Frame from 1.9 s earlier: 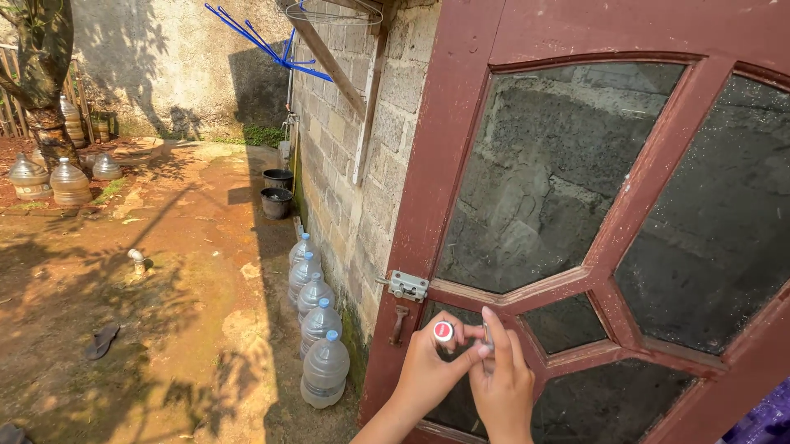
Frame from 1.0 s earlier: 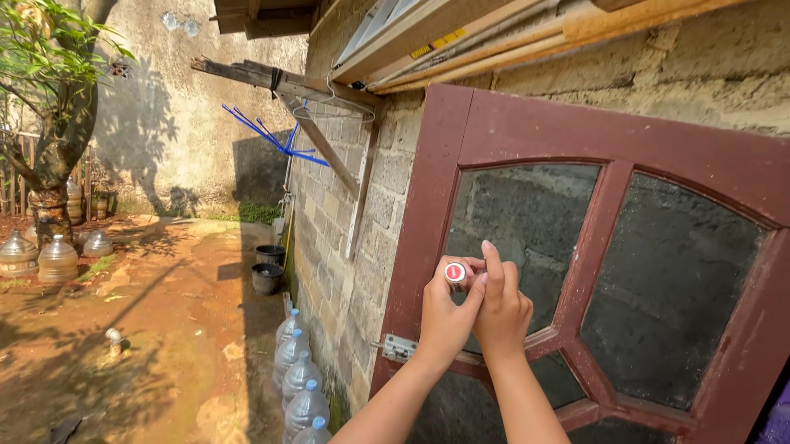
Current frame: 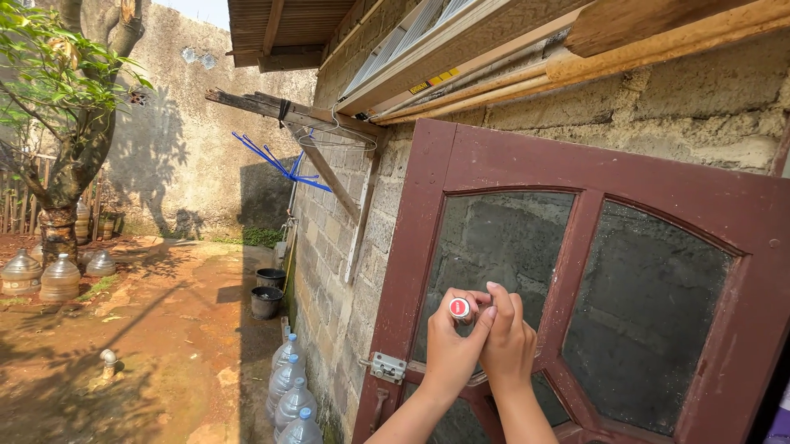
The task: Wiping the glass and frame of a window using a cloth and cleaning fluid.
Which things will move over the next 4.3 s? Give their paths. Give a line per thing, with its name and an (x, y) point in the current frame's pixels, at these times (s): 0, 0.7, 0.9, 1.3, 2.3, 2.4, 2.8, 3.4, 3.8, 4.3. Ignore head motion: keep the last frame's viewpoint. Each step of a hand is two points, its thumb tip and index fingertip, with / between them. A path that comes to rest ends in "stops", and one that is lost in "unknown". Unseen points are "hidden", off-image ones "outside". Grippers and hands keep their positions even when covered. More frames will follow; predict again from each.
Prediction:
small clear spray bottle: hidden hidden (516, 353) (533, 400) outside outside outside outside (643, 437) (665, 403)
silver cap with red top: (460, 310) (512, 336) (490, 365) (464, 396) outside outside outside outside (609, 411) (614, 381)
left hand: (492, 309)/(476, 313) (549, 340)/(537, 334) (528, 364)/(509, 365) (502, 399)/(481, 399) outside outside outside outside outside/(631, 436) (673, 410)/(632, 402)
right hand: (486, 307)/(499, 286) (527, 332)/(556, 315) (511, 357)/(534, 341) (487, 389)/(507, 375) outside outside outside outside (627, 436)/(654, 406) (646, 388)/(685, 386)

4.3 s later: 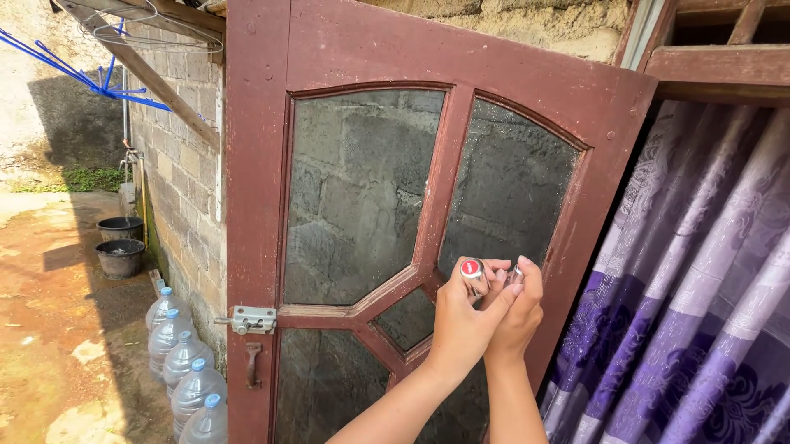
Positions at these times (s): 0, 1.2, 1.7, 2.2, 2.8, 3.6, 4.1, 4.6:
small clear spray bottle: (512, 281) (556, 301) (517, 290) (471, 332) (503, 383) (468, 424) (481, 443) outside
silver cap with red top: (473, 273) (513, 296) (474, 299) (433, 338) (463, 382) (435, 411) (447, 428) outside
left hand: (517, 287)/(487, 287) (554, 311)/(536, 295) (516, 300)/(489, 294) (470, 339)/(448, 336) (502, 392)/(475, 381) (469, 432)/(443, 422) outside/(466, 437) outside
right hand: (498, 272)/(527, 265) (535, 292)/(571, 288) (494, 290)/(527, 280) (458, 331)/(481, 319) (485, 378)/(517, 373) (455, 422)/(473, 403) (468, 437)/(491, 425) outside/(463, 439)

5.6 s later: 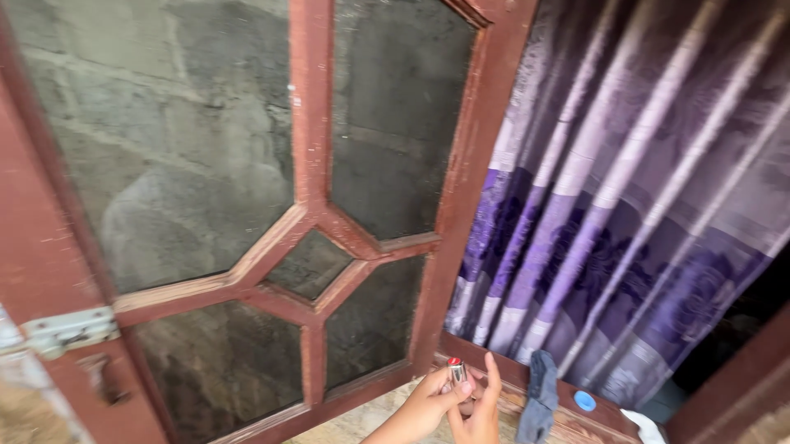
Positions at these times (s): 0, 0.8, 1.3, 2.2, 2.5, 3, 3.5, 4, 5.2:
small clear spray bottle: (467, 395) (544, 413) (560, 426) (530, 396) (523, 382) (511, 358) (511, 359) (511, 347) (492, 349)
silver cap with red top: (457, 370) (553, 391) (562, 398) (534, 371) (534, 357) (513, 333) (506, 324) (515, 325) (498, 337)
left hand: (470, 384)/(478, 383) (561, 412)/(578, 400) (569, 427)/(573, 434) (541, 392)/(545, 368) (524, 375)/(527, 359) (524, 343)/(517, 332) (523, 333)/(505, 331) (522, 336)/(521, 332) (490, 343)/(493, 332)
right hand: (448, 392)/(494, 356) (527, 405)/(578, 387) (542, 420)/(615, 401) (524, 395)/(549, 377) (516, 388)/(533, 373) (506, 365)/(515, 346) (504, 359)/(516, 343) (505, 352)/(514, 338) (489, 350)/(499, 334)

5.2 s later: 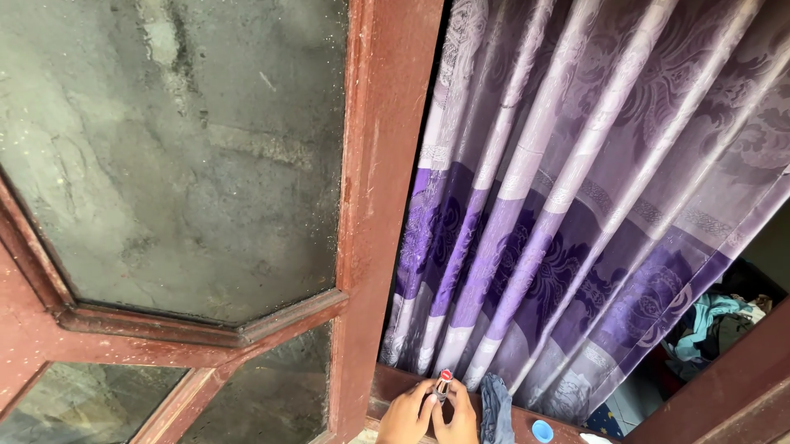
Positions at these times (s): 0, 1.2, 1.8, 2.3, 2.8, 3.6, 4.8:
small clear spray bottle: (437, 400) hidden hidden outside (453, 427) (395, 434) (351, 428)
silver cap with red top: (443, 382) (466, 428) outside (408, 424) (383, 425) (341, 434) outside
left hand: (432, 395)/(436, 379) outside/(481, 414) outside/(475, 436) (428, 425)/(409, 414) (399, 428)/(385, 414) (379, 443)/(354, 422) outside
right hand: (435, 398)/(446, 375) (453, 418)/(473, 398) outside/(470, 417) outside/(438, 430) (443, 425)/(462, 410) outside/(406, 395) (338, 407)/(361, 397)

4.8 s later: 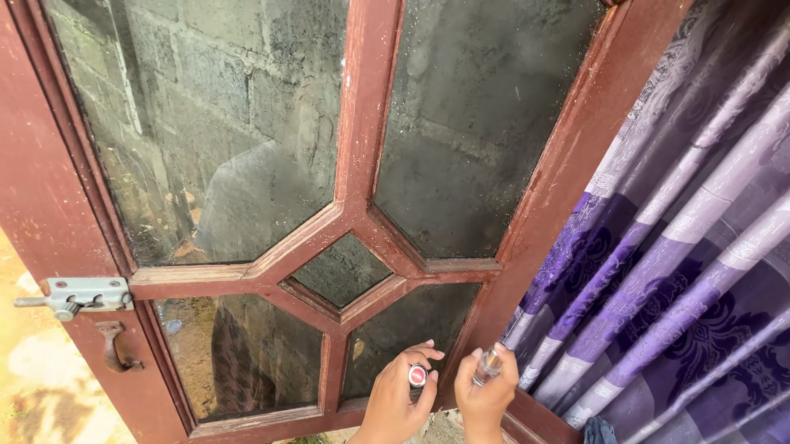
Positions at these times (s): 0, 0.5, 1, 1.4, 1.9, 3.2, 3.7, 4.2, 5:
small clear spray bottle: (486, 369) (464, 409) (458, 423) (446, 426) (440, 411) (331, 407) (394, 377) (435, 401) (543, 424)
silver cap with red top: (417, 379) (412, 383) (410, 390) (405, 394) (357, 406) (218, 408) (304, 394) (397, 370) (521, 374)
left hand: (434, 375)/(425, 368) (426, 382)/(416, 375) (422, 388)/(414, 381) (417, 392)/(410, 382) (373, 395)/(363, 391) (241, 387)/(225, 389) (331, 399)/(317, 386) (415, 381)/(408, 369) (530, 394)/(532, 357)
right hand: (476, 351)/(502, 348) (454, 392)/(475, 383) (451, 408)/(467, 394) (437, 411)/(454, 392) (429, 394)/(455, 385) (325, 389)/(333, 372) (385, 365)/(416, 349) (414, 400)/(446, 381) (525, 418)/(548, 411)

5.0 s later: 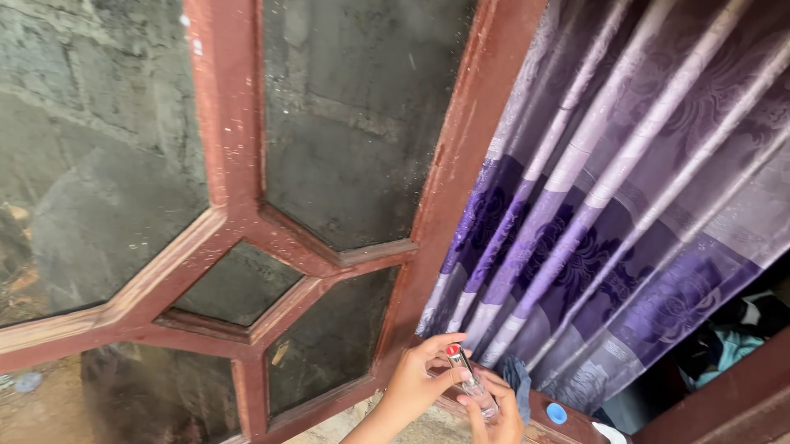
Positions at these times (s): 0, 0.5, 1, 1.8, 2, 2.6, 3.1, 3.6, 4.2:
small clear spray bottle: (480, 396) (482, 389) (480, 391) (482, 372) (481, 370) (478, 370) (478, 370) (477, 377) (477, 377)
silver cap with red top: (457, 356) (471, 356) (476, 361) (484, 357) stops
left hand: (468, 374)/(465, 337) (477, 372)/(479, 343) (481, 377)/(485, 352) (480, 368)/(469, 343) (474, 374)/(471, 360) (476, 373)/(474, 360) (476, 373)/(471, 358) (472, 389)/(467, 357) (495, 428)/(510, 397)
right hand: (464, 395)/(483, 383) (468, 392)/(484, 378) (465, 393)/(478, 375) (475, 368)/(482, 357) (477, 368)/(485, 358) (472, 370)/(480, 354) (476, 383)/(491, 354) (485, 395)/(503, 367) (520, 403)/(539, 381)

